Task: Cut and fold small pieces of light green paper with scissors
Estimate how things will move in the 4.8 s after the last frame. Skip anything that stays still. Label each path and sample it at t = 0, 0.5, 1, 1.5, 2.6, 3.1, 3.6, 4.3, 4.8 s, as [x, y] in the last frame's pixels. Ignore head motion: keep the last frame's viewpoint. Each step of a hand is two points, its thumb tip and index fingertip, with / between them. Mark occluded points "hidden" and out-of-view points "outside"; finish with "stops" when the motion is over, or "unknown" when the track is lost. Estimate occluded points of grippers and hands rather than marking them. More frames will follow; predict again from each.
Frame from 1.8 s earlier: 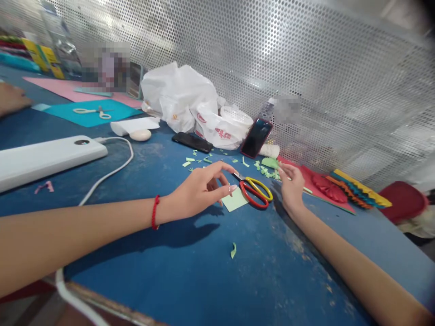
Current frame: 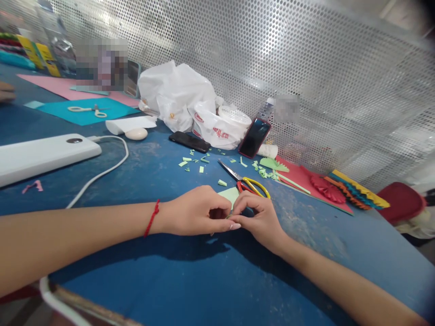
left hand: [239, 227]/[218, 230] [241, 218]/[222, 229] [238, 214]/[226, 224] [240, 218]/[224, 227] [238, 200]/[232, 219] [237, 199]/[229, 218] [238, 201]/[229, 219] [237, 202]/[228, 221] [241, 210]/[224, 221]
right hand: [226, 216]/[235, 222] [226, 214]/[236, 221] [226, 219]/[239, 220] [225, 233]/[234, 233] [235, 208]/[226, 223] [234, 209]/[224, 220] [234, 210]/[223, 220] [233, 209]/[223, 222] [229, 218]/[222, 224]

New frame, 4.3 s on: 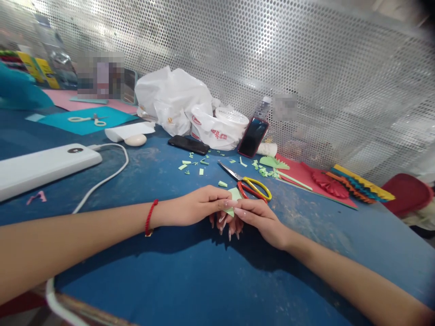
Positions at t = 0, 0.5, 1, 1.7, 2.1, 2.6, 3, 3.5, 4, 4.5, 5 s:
small curved light green paper cutout: [230, 211] [230, 216] [230, 217] [230, 219] [233, 213] [232, 221] [231, 222] [232, 222] [232, 224] [233, 225] [229, 227]
left hand: [237, 203]/[229, 222] [241, 210]/[225, 222] [240, 222]/[219, 227] [240, 233]/[222, 232] [240, 219]/[226, 223] [235, 226]/[227, 230] [235, 227]/[228, 232] [235, 228]/[228, 233] [235, 230]/[227, 235] [235, 226]/[226, 234] [239, 223]/[228, 231]
right hand: [234, 210]/[224, 223] [229, 219]/[223, 225] [226, 231]/[236, 235] [225, 228]/[232, 235] [229, 227]/[232, 226] [234, 216]/[235, 231] [233, 219]/[236, 232] [234, 218]/[236, 232] [233, 221]/[235, 234] [232, 229]/[235, 234] [234, 227]/[236, 234]

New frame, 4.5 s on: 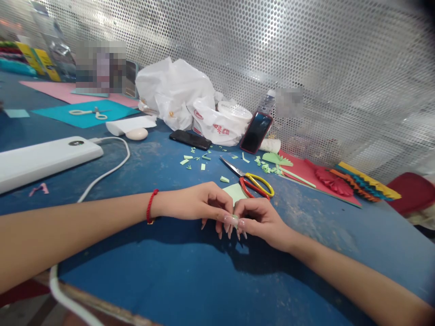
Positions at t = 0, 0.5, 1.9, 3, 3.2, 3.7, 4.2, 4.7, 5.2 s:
small curved light green paper cutout: [235, 220] [231, 222] [234, 195] [232, 197] [232, 199] [232, 196] [232, 197] [233, 200] [234, 202]
left hand: [237, 222]/[228, 229] [241, 219]/[230, 227] [233, 199]/[230, 209] [228, 208]/[228, 210] [229, 206]/[227, 209] [225, 204]/[224, 207] [224, 203]/[225, 206] [225, 203]/[227, 208] [226, 206]/[231, 210]
right hand: [234, 224]/[236, 229] [236, 222]/[238, 229] [246, 202]/[248, 192] [239, 201]/[238, 199] [240, 200]/[237, 203] [240, 199]/[239, 201] [240, 200]/[237, 201] [235, 203]/[235, 200] [236, 202]/[239, 204]

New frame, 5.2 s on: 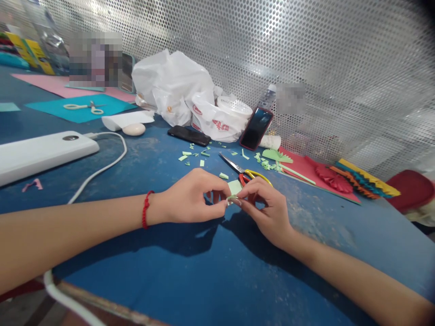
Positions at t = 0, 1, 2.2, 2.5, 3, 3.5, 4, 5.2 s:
small curved light green paper cutout: [232, 198] [233, 197] [233, 187] [233, 189] [232, 191] [232, 191] [232, 194] [230, 196]
left hand: [225, 202]/[229, 207] [225, 203]/[225, 209] [226, 191]/[230, 200] [227, 193]/[229, 202] [227, 196]/[225, 203] stops
right hand: [235, 199]/[238, 201] [238, 198]/[238, 198] [241, 192]/[242, 191] [241, 195]/[244, 189] [241, 194]/[242, 193] [242, 195]/[241, 193] [243, 194]/[236, 198] [236, 197]/[236, 198]

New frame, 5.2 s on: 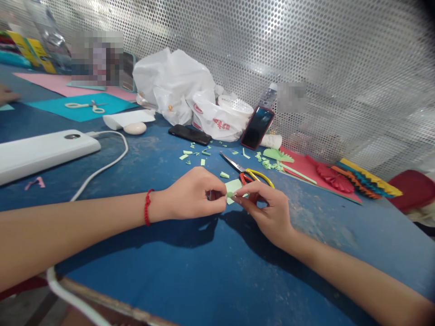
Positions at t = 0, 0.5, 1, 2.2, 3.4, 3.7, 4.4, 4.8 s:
left hand: [226, 197]/[222, 206] [226, 198]/[223, 207] [225, 199]/[223, 206] [225, 201]/[223, 208] [226, 202]/[222, 209] [227, 204]/[224, 211] [229, 203]/[227, 209] [227, 205]/[229, 212]
right hand: [237, 196]/[237, 197] [237, 197]/[236, 198] [238, 198]/[237, 197] [237, 199]/[233, 199] [237, 199]/[240, 199] [238, 201]/[240, 200] [239, 198]/[243, 194] [237, 199]/[245, 193]

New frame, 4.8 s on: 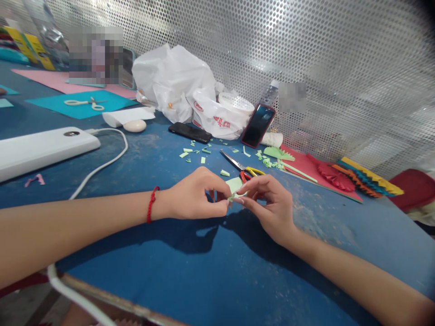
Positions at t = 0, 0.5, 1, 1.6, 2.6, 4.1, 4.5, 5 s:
small curved light green paper cutout: [234, 197] [231, 203] [230, 202] [230, 201] [228, 197] [278, 163] hidden hidden
left hand: [227, 203]/[229, 210] [226, 207]/[228, 218] [237, 213]/[228, 218] [239, 212]/[228, 219] [233, 207]/[220, 215] [229, 230]/[245, 200] [227, 229]/[245, 198] unknown
right hand: [237, 197]/[246, 191] [237, 200]/[247, 194] [236, 200]/[250, 193] [237, 200]/[245, 194] [229, 203]/[232, 210] [281, 159]/[284, 158] [270, 163]/[275, 154] [265, 166]/[268, 156]

